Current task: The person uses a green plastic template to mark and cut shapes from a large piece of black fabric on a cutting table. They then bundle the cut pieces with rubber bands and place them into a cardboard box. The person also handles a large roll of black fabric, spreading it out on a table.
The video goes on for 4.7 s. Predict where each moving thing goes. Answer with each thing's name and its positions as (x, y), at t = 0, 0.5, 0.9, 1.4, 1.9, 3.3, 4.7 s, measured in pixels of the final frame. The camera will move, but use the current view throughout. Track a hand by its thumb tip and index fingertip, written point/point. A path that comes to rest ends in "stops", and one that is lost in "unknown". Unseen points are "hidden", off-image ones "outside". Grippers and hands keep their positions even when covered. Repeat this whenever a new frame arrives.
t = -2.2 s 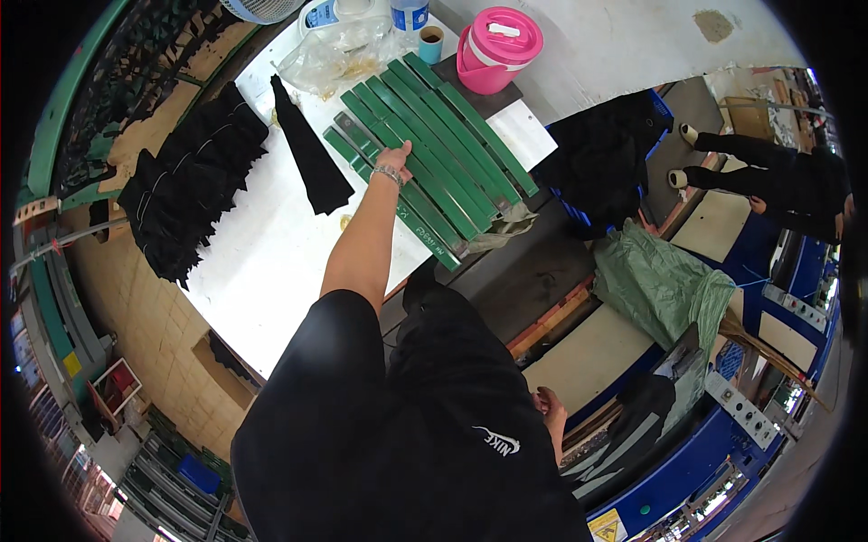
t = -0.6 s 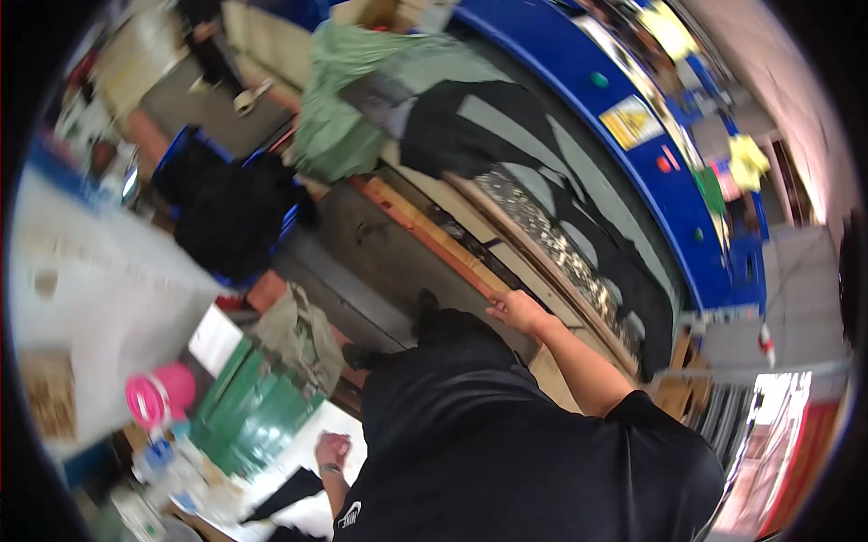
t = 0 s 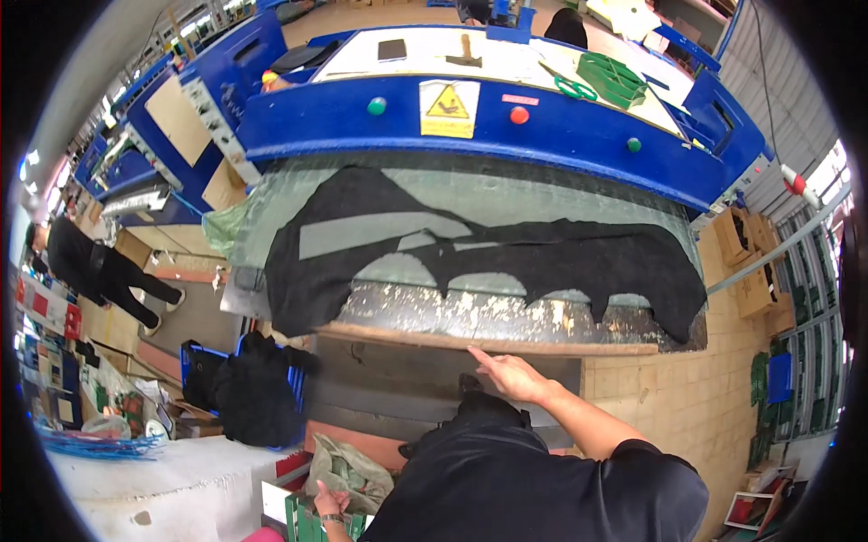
green-handled scissors: (570, 85) (562, 84) (587, 74) (464, 292) (393, 284) (431, 230) (600, 291)
black fabric remnant with scalloped edge: (597, 264) (597, 264) (597, 264) (548, 252) (527, 259) (613, 269) (613, 269)
wide black fabric offcut: (325, 237) (325, 237) (325, 237) (318, 268) (320, 269) (133, 343) hidden
left hand: (317, 479)/(338, 492) (377, 460)/(384, 467) (364, 442)/(368, 447) (344, 319)/(324, 303) (317, 310)/(313, 303) (92, 344)/(93, 351) (507, 226)/(502, 215)
right hand: (495, 377)/(472, 346) (570, 95)/(577, 88) (579, 78)/(583, 76) (459, 317)/(470, 322) (402, 274)/(402, 316) (434, 207)/(436, 235) (602, 291)/(574, 320)

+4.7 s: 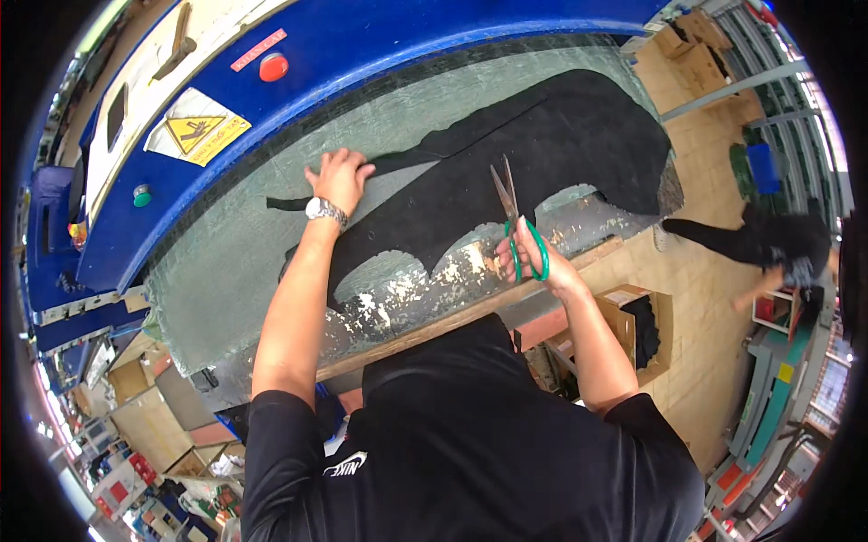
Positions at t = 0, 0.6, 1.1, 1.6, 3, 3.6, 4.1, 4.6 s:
green-handled scissors: (518, 228) (449, 139) (435, 161) (443, 247) (389, 311) (326, 360) (305, 348) (304, 322)
black fabric remnant with scalloped edge: (549, 149) (536, 143) (513, 149) (489, 165) stops
narrow black fabric strip: (393, 160) (375, 128) (371, 169) (210, 254) (195, 451) (185, 464) (196, 493) (189, 507)
left hand: (369, 171)/(358, 161) (347, 154)/(336, 148) (352, 200)/(342, 193) (198, 279)/(183, 271) (198, 435)/(199, 436) (149, 459)/(148, 458) (162, 508)/(159, 507) (171, 519)/(173, 520)
right hand: (522, 218)/(501, 254) (442, 129)/(450, 170) (432, 146)/(438, 190) (440, 233)/(449, 277) (378, 324)/(408, 324) (311, 364)/(353, 372) (292, 350)/(316, 363) (301, 328)/(323, 337)

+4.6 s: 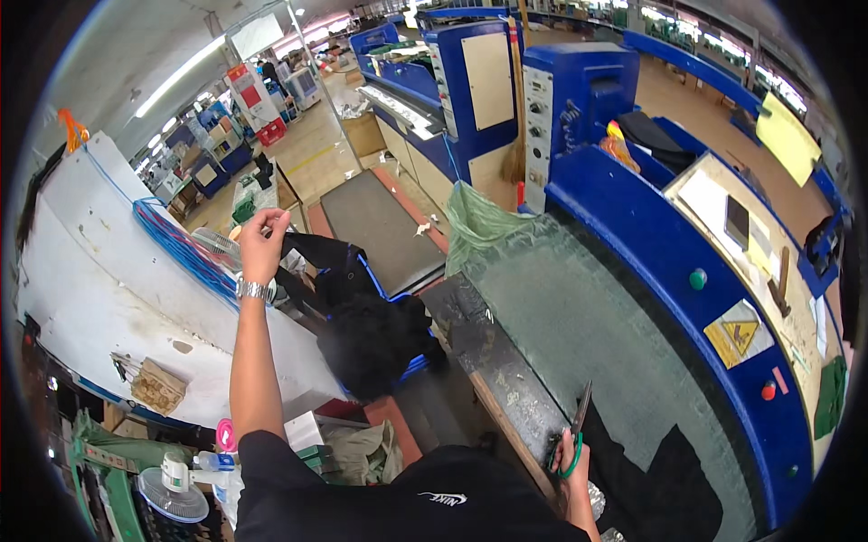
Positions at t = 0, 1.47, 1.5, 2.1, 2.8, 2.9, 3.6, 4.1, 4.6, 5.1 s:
green-handled scissors: (574, 434) hidden hidden hidden hidden hidden hidden (808, 404) stops
black fabric remnant with scalloped edge: (658, 495) (653, 509) (653, 505) (653, 507) outside (680, 532) (653, 492) (702, 519) hidden outside
left hand: (287, 214)/(282, 215) (591, 461)/(610, 439) (590, 461)/(607, 438) (602, 445)/(600, 431) (664, 501)/(669, 486) (667, 527)/(685, 503) (656, 498)/(664, 478) (655, 500)/(676, 485) (659, 499)/(669, 495) (575, 456)/(589, 454)
right hand: (566, 431)/(559, 452) outside outside outside unknown

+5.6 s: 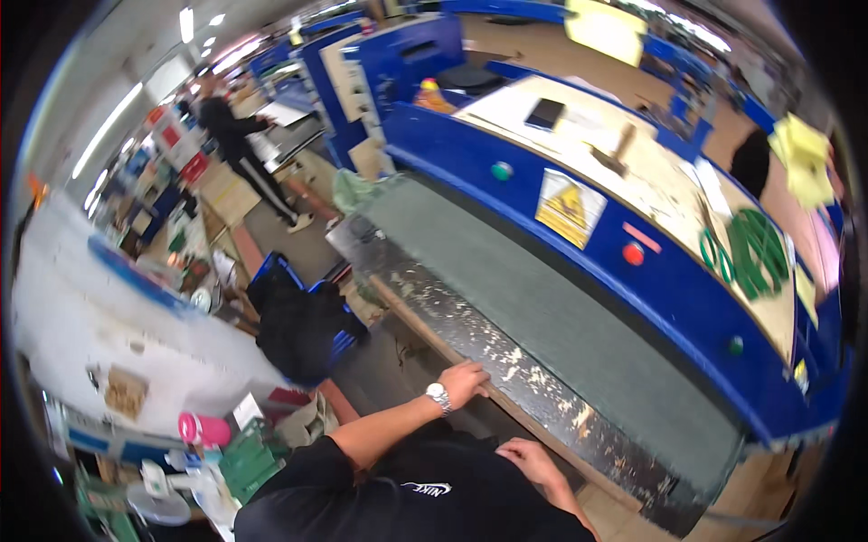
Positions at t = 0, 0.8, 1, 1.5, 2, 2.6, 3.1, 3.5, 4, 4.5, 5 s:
narrow black fabric strip: hidden hidden hidden hidden hidden hidden hidden hidden (271, 325) (249, 300) (316, 197)
left hand: (487, 392)/(488, 379) (349, 424)/(357, 422) (332, 408)/(337, 407) (307, 356)/(314, 354) (307, 332)/(311, 332) (298, 321)/(299, 323) (293, 322)/(295, 322) (273, 319)/(273, 325) (271, 328)/(271, 333) (240, 297)/(245, 294) (283, 190)/(288, 187)
right hand: (501, 455)/(498, 451) (364, 428)/(367, 425) (347, 409)/(350, 409) (324, 341)/(323, 346) (307, 304)/(325, 302) (297, 299)/(308, 313) (293, 299)/(293, 312) (310, 329)/(318, 342) (295, 353)/(304, 362) (306, 321)/(304, 326) (345, 288)/(348, 288)

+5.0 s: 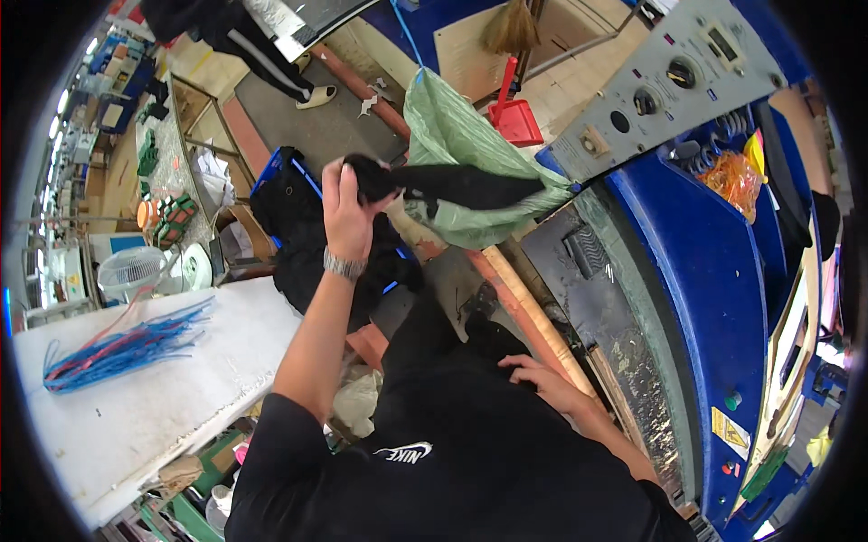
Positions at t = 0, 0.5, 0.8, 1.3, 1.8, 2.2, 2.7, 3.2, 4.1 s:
narrow black fabric strip: (427, 183) (489, 152) (463, 195) hidden hidden hidden hidden hidden hidden
left hand: (350, 169)/(361, 159) (482, 159)/(481, 154) (467, 234)/(452, 234) (450, 218)/(454, 203) (545, 402)/(544, 389) (594, 470)/(593, 463) (619, 488)/(617, 486) (615, 518)/(614, 515) (643, 474)/(641, 469)
right hand: (511, 399)/(510, 390) (538, 419)/(536, 423) (499, 456)/(499, 460) (544, 403)/(543, 400) (553, 492)/(552, 492) (467, 511)/(463, 508) (522, 523)/(520, 521) outside (665, 530)/(663, 530)

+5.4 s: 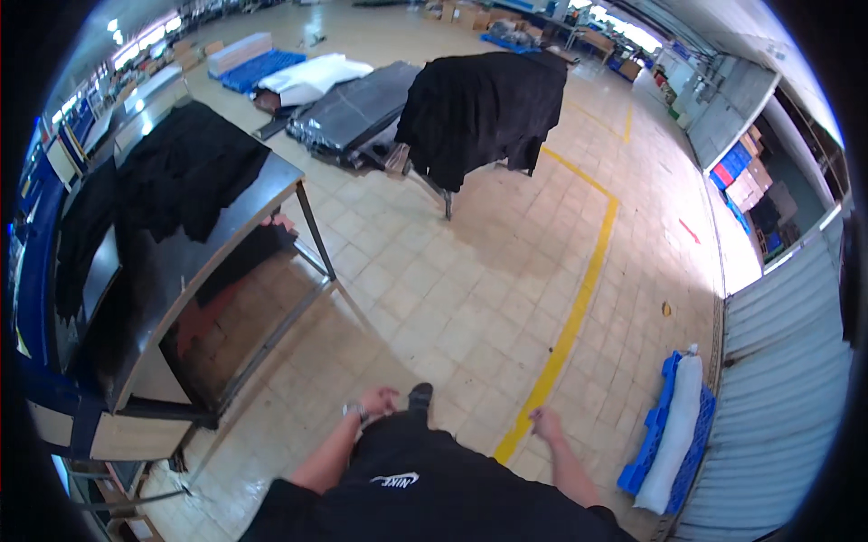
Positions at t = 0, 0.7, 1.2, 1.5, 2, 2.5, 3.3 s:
large black fabric sheet: (481, 108) (481, 108) (481, 108) (489, 74) (487, 90) (507, 84) (512, 91)
left hand: (386, 402)/(392, 395) (468, 134)/(465, 144) (452, 93)/(440, 95) (450, 108)/(444, 110) (467, 133)/(460, 137) (449, 61)/(435, 61) (393, 47)/(377, 43)
right hand: (527, 415)/(528, 416) (576, 276)/(572, 282) (537, 176)/(536, 178) (506, 184)/(508, 187) (507, 145)/(508, 151) (549, 145)/(530, 147) (583, 137)/(578, 139)

